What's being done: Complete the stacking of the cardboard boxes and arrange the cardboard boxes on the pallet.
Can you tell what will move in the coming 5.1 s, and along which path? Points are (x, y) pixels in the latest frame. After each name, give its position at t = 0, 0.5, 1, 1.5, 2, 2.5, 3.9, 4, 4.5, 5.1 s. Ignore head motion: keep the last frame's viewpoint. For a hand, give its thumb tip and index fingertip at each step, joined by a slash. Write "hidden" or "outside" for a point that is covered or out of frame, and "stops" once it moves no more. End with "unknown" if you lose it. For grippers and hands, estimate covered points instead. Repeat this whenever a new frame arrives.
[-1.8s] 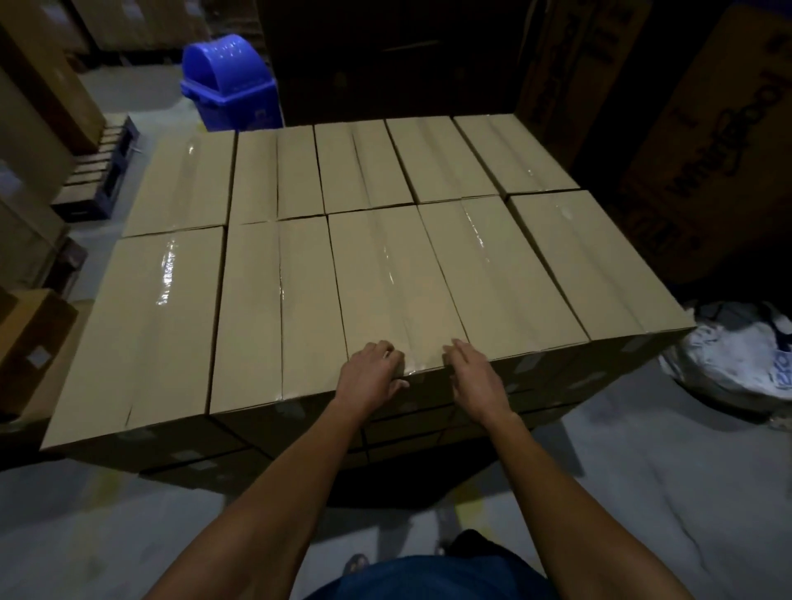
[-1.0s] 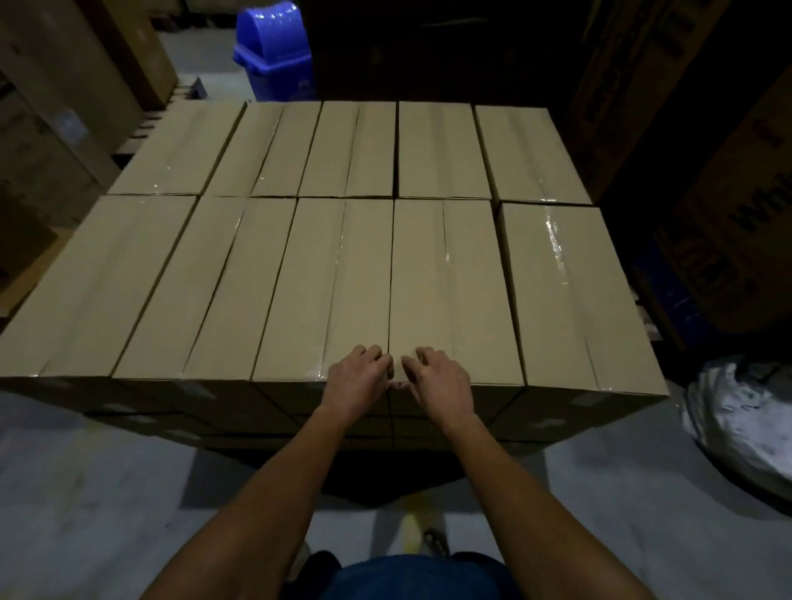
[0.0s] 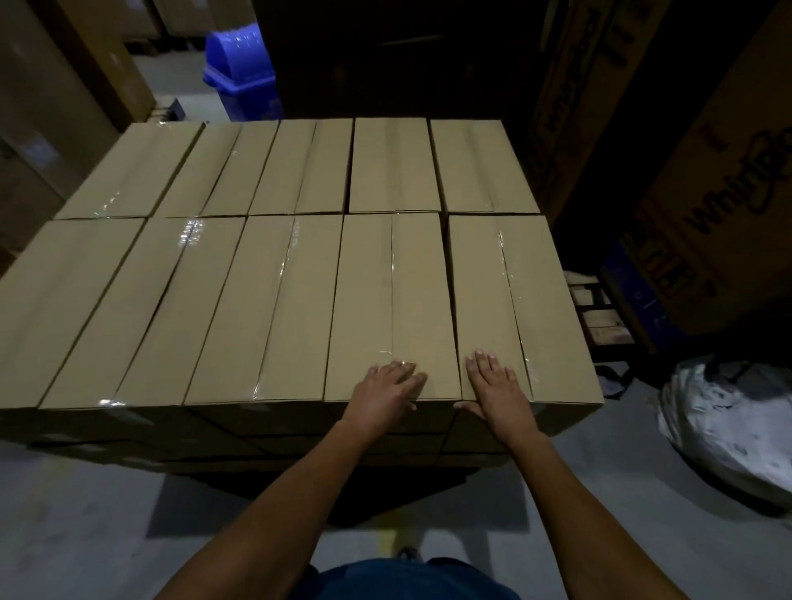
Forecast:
taped brown cardboard box: (516, 301) (516, 301) (516, 301) (509, 313) (507, 312) (502, 313) (496, 297) stops
left hand: (409, 406)/(424, 368) (426, 379)/(418, 364) (458, 332)/(449, 315) (476, 285)/(455, 271) (483, 284)/(456, 270) (479, 302)/(445, 268) (475, 214)/(448, 202) (471, 211)/(446, 201) (467, 210)/(442, 205) (462, 215)/(442, 203)
right hand: (455, 403)/(471, 354) (448, 384)/(469, 352) (491, 333)/(506, 313) (528, 281)/(559, 265) (532, 275)/(547, 258) (528, 271)/(545, 261) (520, 220)/(547, 200) (518, 216)/(546, 200) (510, 212)/(524, 205) (514, 213)/(529, 205)

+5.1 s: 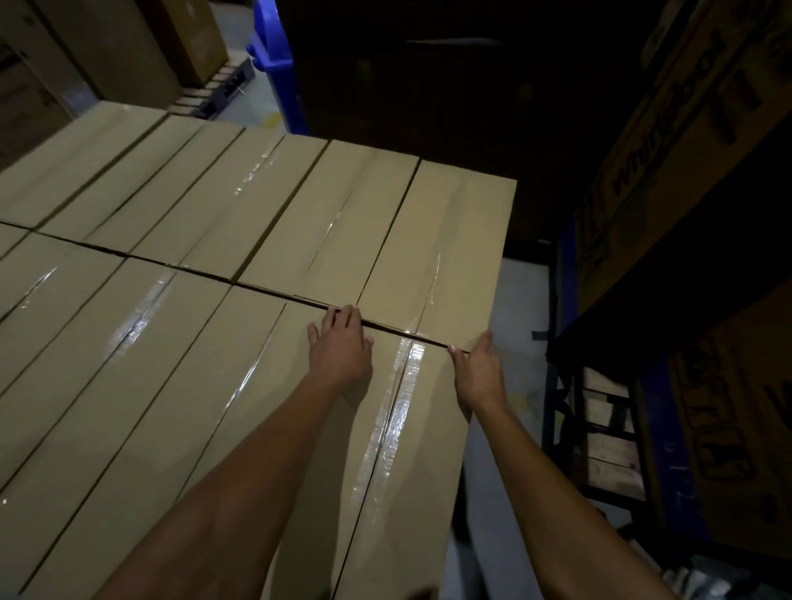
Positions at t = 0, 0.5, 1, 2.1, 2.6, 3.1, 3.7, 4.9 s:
left hand: (368, 334)/(353, 306) (330, 391)/(316, 356) (176, 491)/(173, 446) outside outside outside outside outside
right hand: (453, 347)/(487, 335) (421, 385)/(453, 358) (259, 479)/(292, 441) outside outside outside outside outside

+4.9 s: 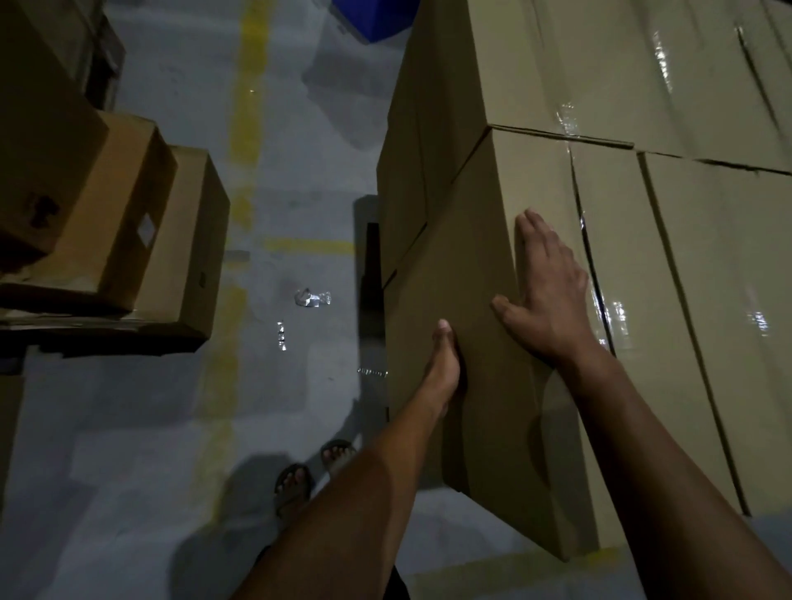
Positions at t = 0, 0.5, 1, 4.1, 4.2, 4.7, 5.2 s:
taped brown cardboard box: (600, 322) (600, 322) (600, 322) (535, 312) (541, 316) (578, 311) (596, 303)
left hand: (448, 318)/(459, 331) (432, 313)/(434, 327) (446, 319)/(451, 330) (386, 333)/(400, 350) (379, 343)/(394, 363) (406, 367)/(418, 388) (446, 280)/(451, 281)
right hand: (491, 296)/(525, 213) (493, 296)/(528, 213) (494, 297)/(530, 215) (408, 340)/(416, 312) (412, 347)/(420, 317) (426, 348)/(428, 311) (445, 289)/(437, 240)

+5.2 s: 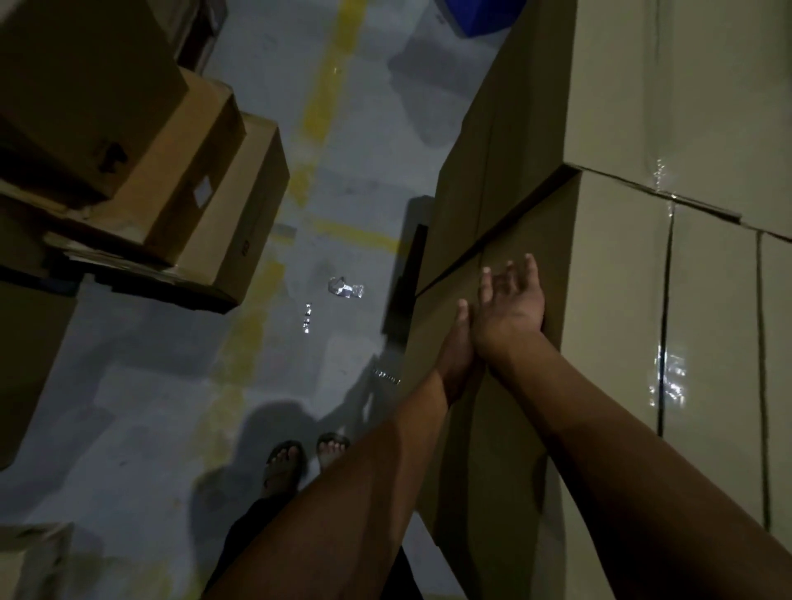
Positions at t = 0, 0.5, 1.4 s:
taped brown cardboard box: (643, 390) (644, 366) (644, 366)
left hand: (475, 320)/(481, 320) (457, 206)/(466, 234) (500, 145)/(502, 172)
right hand: (470, 331)/(475, 275) (482, 221)/(489, 179) (514, 111)/(530, 86)

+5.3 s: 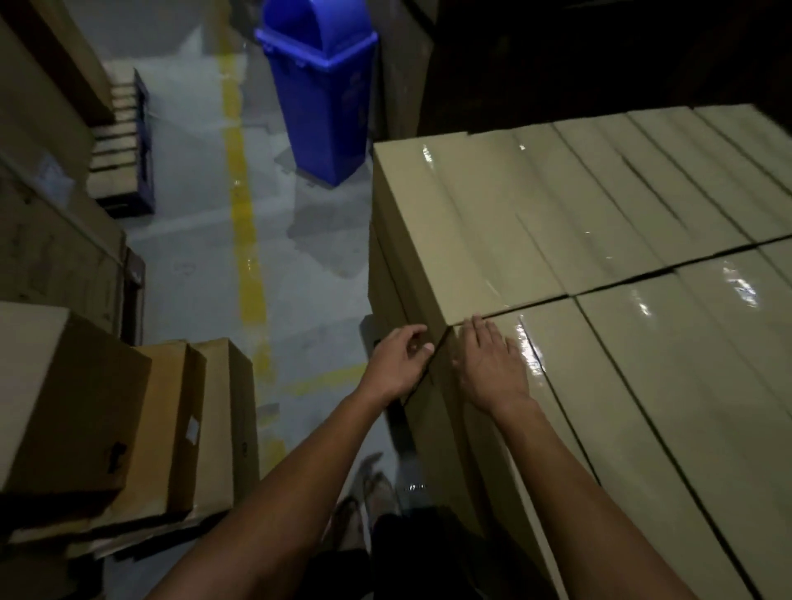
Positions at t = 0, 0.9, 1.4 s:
left hand: (431, 344)/(426, 327) (575, 586)/(550, 513) outside
right hand: (456, 357)/(471, 317) outside/(672, 545) outside

